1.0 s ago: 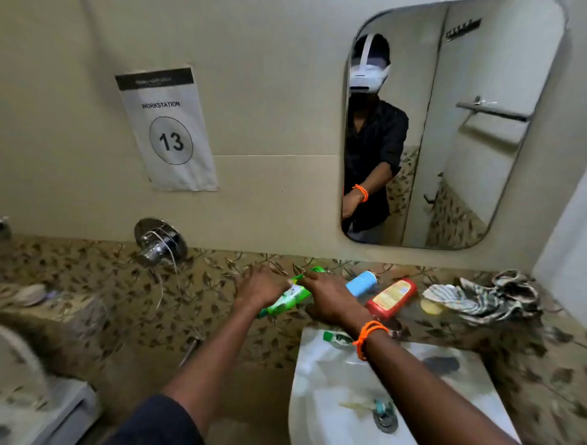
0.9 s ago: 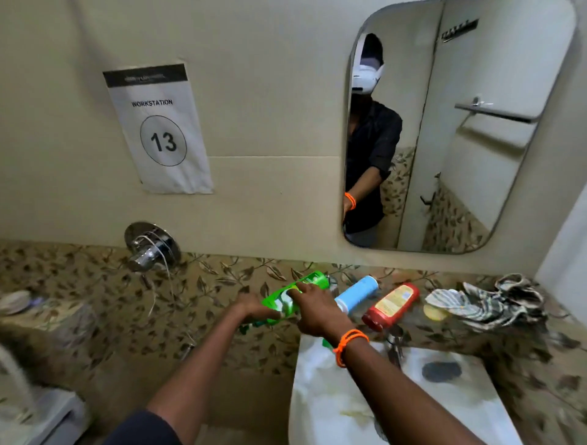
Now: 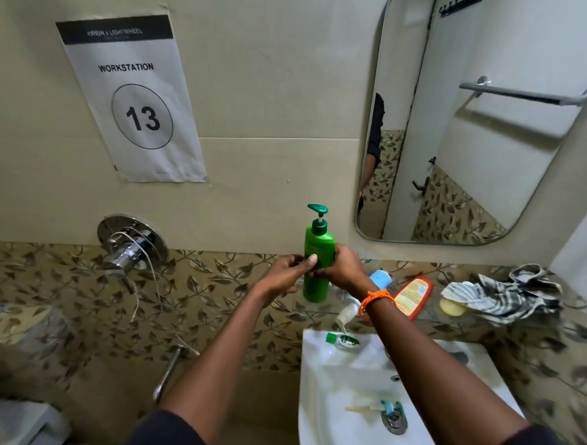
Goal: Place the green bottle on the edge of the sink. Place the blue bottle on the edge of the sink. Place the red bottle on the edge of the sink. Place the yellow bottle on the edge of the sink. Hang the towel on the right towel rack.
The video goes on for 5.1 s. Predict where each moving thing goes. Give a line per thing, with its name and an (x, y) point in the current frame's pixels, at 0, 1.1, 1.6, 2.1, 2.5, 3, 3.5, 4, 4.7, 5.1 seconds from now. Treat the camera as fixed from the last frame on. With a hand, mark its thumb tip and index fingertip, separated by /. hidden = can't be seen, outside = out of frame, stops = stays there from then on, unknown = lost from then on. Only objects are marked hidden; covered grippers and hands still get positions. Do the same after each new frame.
red bottle: (412, 298) (412, 298) (415, 293) (425, 273) stops
small yellow bottle: (452, 306) (452, 306) (452, 306) (452, 306) (452, 307) (456, 310) (456, 289) (450, 285) stops
checked towel: (506, 295) (506, 295) (506, 295) (506, 295) (506, 295) (506, 295) (506, 295) (506, 295) outside outside
left hand: (316, 255)/(312, 259) (370, 295)/(356, 271) (381, 306)/(382, 290) (425, 307)/(419, 284) (424, 313)/(411, 284) (429, 321)/(423, 302) (446, 324)/(449, 317) (448, 324)/(451, 317) outside/(575, 285) (565, 251)/(567, 256)
right hand: (311, 275)/(320, 256) (373, 266)/(387, 246) (408, 314)/(395, 290) (421, 266)/(425, 250) (463, 324)/(445, 298) (457, 317)/(443, 299) (456, 285)/(455, 266) (451, 296)/(449, 261) outside outside

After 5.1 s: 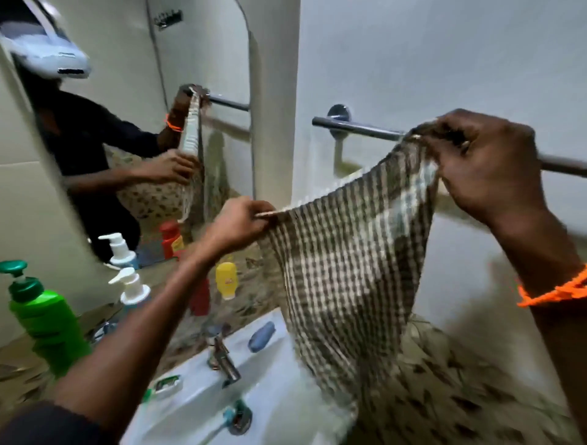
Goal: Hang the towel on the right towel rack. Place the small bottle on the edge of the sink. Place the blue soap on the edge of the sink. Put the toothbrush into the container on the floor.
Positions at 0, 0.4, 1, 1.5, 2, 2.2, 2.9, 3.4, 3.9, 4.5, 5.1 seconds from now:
checked towel: (353, 271) (438, 150) (467, 245) (427, 234) (367, 246) hidden hidden hidden hidden hidden hidden
left hand: (271, 222)/(274, 225) (364, 22)/(380, 16) (391, 119)/(370, 120) (394, 102)/(362, 139) (249, 399)/(248, 423) (191, 437)/(190, 441) (171, 401)/(167, 376) (170, 383)/(158, 385) (168, 387)/(155, 387) (172, 388)/(134, 395) (208, 436)/(210, 432)
right hand: (430, 129)/(427, 119) outside outside (560, 184)/(570, 169) (269, 424)/(270, 421) (254, 408)/(254, 411) (173, 381)/(168, 374) (231, 345)/(229, 341) (264, 342)/(253, 337) (253, 345)/(254, 328) (236, 417)/(221, 407)

